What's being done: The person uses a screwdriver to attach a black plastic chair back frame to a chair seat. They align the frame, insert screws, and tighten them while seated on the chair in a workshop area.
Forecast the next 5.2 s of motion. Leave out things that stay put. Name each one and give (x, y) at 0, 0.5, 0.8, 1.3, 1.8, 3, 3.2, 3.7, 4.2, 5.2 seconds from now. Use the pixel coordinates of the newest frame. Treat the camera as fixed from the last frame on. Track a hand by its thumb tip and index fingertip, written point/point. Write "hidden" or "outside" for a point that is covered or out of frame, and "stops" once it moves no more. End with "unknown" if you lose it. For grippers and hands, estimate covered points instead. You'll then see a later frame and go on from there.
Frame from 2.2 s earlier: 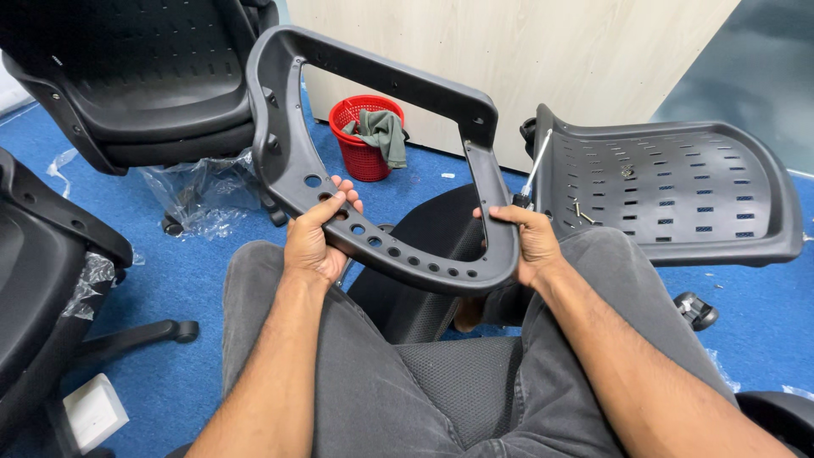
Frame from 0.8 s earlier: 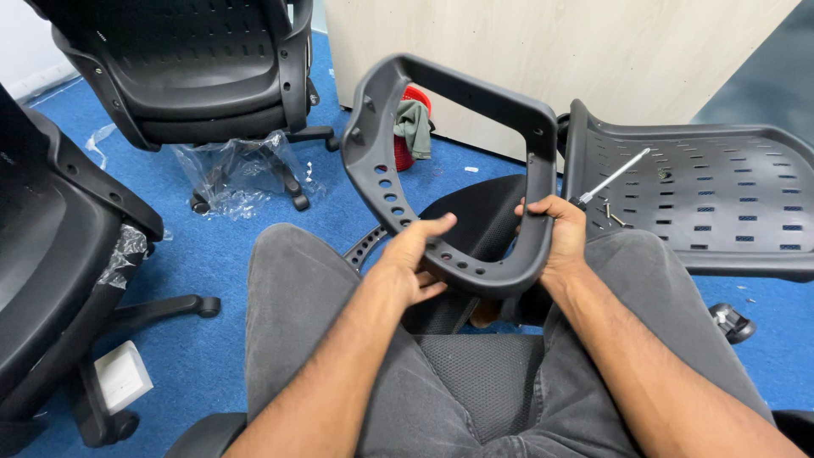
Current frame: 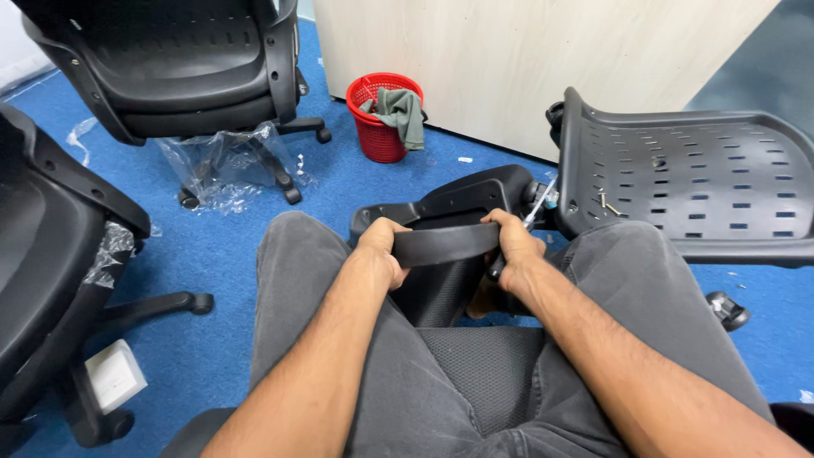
black plastic armrest frame: (426, 242) (427, 242) (427, 241) (372, 216) (382, 200) (402, 146) (398, 155) (399, 167) (399, 97) (402, 73)
black-handled screwdriver: (529, 220) (530, 222) (528, 219) (531, 225) (543, 218) (528, 225) (532, 230) (541, 211) (563, 187) (567, 190)
left hand: (409, 228)/(410, 233) (408, 224)/(408, 235) (408, 226)/(408, 234) (409, 223)/(406, 225) (415, 212)/(417, 216) (482, 190)/(474, 171) (463, 198)/(446, 211) (443, 200)/(435, 197) (427, 196)/(429, 174) (430, 194)/(433, 180)
right hand: (486, 216)/(491, 230) (489, 216)/(495, 231) (486, 216)/(493, 230) (490, 226)/(498, 236) (497, 211)/(505, 224) (500, 197)/(501, 211) (491, 207)/(496, 219) (496, 193)/(504, 212) (511, 176)/(512, 183) (521, 163)/(512, 175)

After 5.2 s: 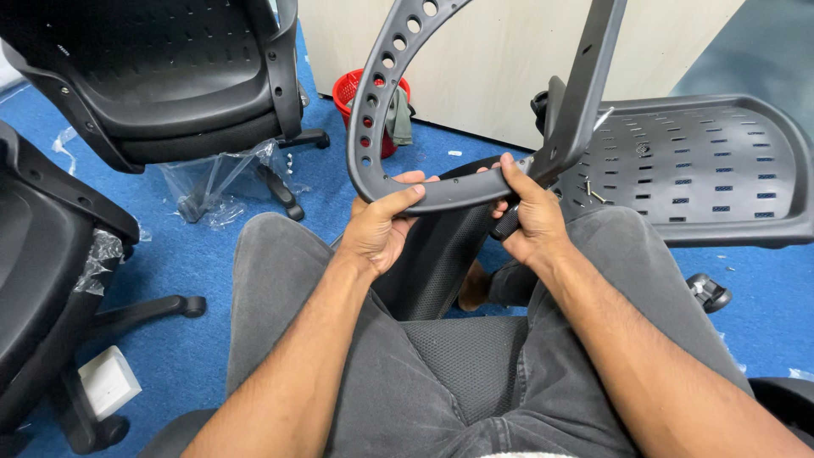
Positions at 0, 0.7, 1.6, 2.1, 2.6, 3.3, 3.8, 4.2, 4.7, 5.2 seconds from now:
black plastic armrest frame: (383, 70) (384, 74) (383, 180) (366, 160) (380, 154) (384, 159) (397, 118) (396, 110) (396, 98) (377, 109)
black-handled screwdriver: (553, 182) (558, 175) (523, 214) (507, 162) (610, 174) (595, 185) (585, 129) (471, 171) (472, 171) (436, 179)
left hand: (416, 191)/(420, 177) (416, 192)/(418, 175) (420, 203)/(407, 223) (398, 196)/(374, 200) (408, 192)/(387, 194) (413, 193)/(390, 195) (421, 182)/(397, 172) (412, 186)/(385, 172) (408, 199)/(383, 179) (393, 214)/(368, 191)
right hand: (507, 157)/(499, 170) (503, 164)/(497, 171) (472, 200)/(473, 213) (481, 198)/(510, 199) (604, 198)/(618, 194) (591, 209)/(609, 206) (570, 153)/(580, 153) (460, 192)/(465, 208) (456, 192)/(458, 210) (422, 204)/(426, 219)

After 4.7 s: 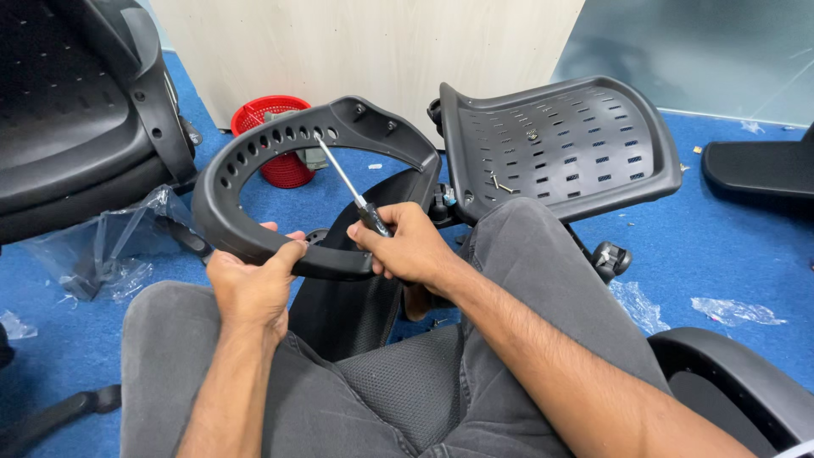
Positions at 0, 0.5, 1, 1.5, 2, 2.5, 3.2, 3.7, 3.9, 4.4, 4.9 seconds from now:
black plastic armrest frame: (261, 142) (240, 157) (235, 171) (238, 164) (255, 155) (244, 157) (252, 150) (253, 147) (253, 149) (251, 156) (247, 161)
black-handled screwdriver: (360, 202) (323, 218) (324, 232) (298, 238) (298, 230) (306, 226) (316, 226) (312, 226) (313, 225) (310, 234) (323, 224)
left hand: (300, 243)/(271, 227) (285, 263)/(255, 244) (284, 272)/(257, 250) (285, 272)/(275, 260) (294, 266)/(273, 254) (291, 264)/(266, 252) (292, 263)/(261, 248) (291, 264)/(259, 245) (288, 268)/(256, 248) stops
right hand: (347, 227)/(356, 243) (312, 247)/(323, 260) (311, 262)/(319, 274) (292, 268)/(305, 277) (293, 265)/(303, 270) (293, 264)/(303, 264) (295, 265)/(310, 266) (296, 262)/(308, 266) (295, 262)/(311, 266) (294, 264)/(307, 272) (335, 259)/(327, 245)

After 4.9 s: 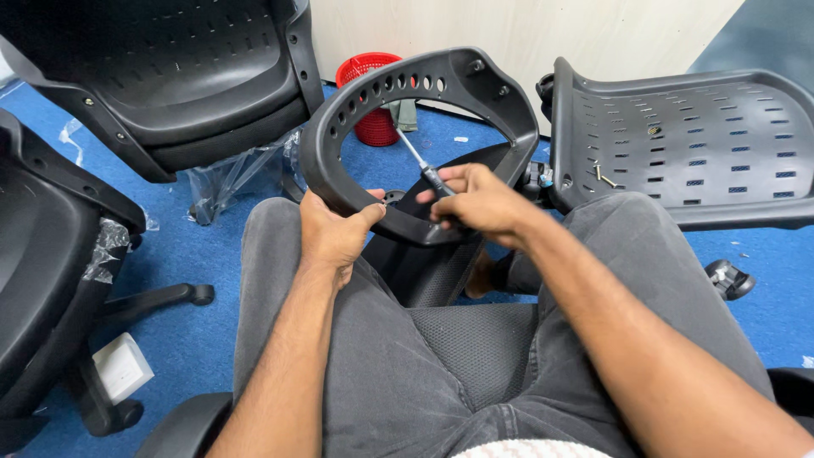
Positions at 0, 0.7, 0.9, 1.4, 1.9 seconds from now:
black plastic armrest frame: (371, 93) (365, 99) (352, 110) (357, 100) (366, 98)
black-handled screwdriver: (426, 169) (476, 178) (520, 187) (465, 254) (404, 187)
left hand: (383, 208)/(361, 184) (374, 209)/(347, 184) (371, 202)/(344, 185) (375, 199)/(337, 177) (377, 197)/(346, 172)
right hand: (431, 206)/(425, 191) (523, 137)/(543, 116) (559, 137)/(554, 153) (402, 201)/(412, 205) (384, 196)/(405, 208)

